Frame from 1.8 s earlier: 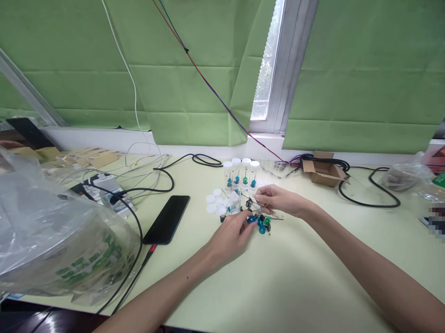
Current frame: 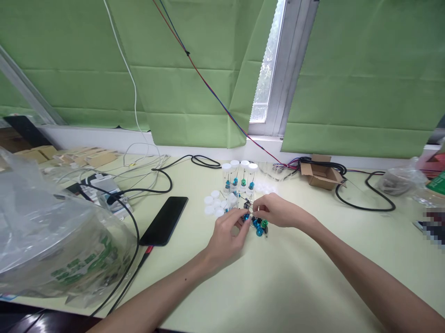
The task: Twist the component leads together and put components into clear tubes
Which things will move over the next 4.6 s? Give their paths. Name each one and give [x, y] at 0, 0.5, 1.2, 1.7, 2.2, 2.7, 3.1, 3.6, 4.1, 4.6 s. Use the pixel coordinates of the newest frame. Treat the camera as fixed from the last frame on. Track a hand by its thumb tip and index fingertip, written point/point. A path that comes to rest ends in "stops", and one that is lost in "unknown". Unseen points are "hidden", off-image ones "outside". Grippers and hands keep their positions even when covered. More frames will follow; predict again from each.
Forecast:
blue round component with leads: [246, 217] [250, 223] [253, 227] [253, 230] [253, 230] [253, 226] [254, 224] [254, 230] [253, 233] [255, 235]
left hand: [249, 221]/[252, 214] [253, 226]/[256, 221] [257, 229]/[260, 225] [260, 233]/[262, 232] [261, 231]/[258, 235] [258, 226]/[255, 231] [259, 225]/[258, 226] [257, 218]/[258, 227] [259, 219]/[257, 232] [260, 221]/[257, 236]
right hand: [257, 213]/[259, 220] [261, 206]/[262, 214] [267, 236]/[276, 241] [263, 230]/[271, 237] [263, 230]/[269, 236] [263, 226]/[268, 234] [264, 220]/[265, 227] [263, 221]/[264, 228] [259, 224]/[260, 232] [258, 226]/[263, 237]

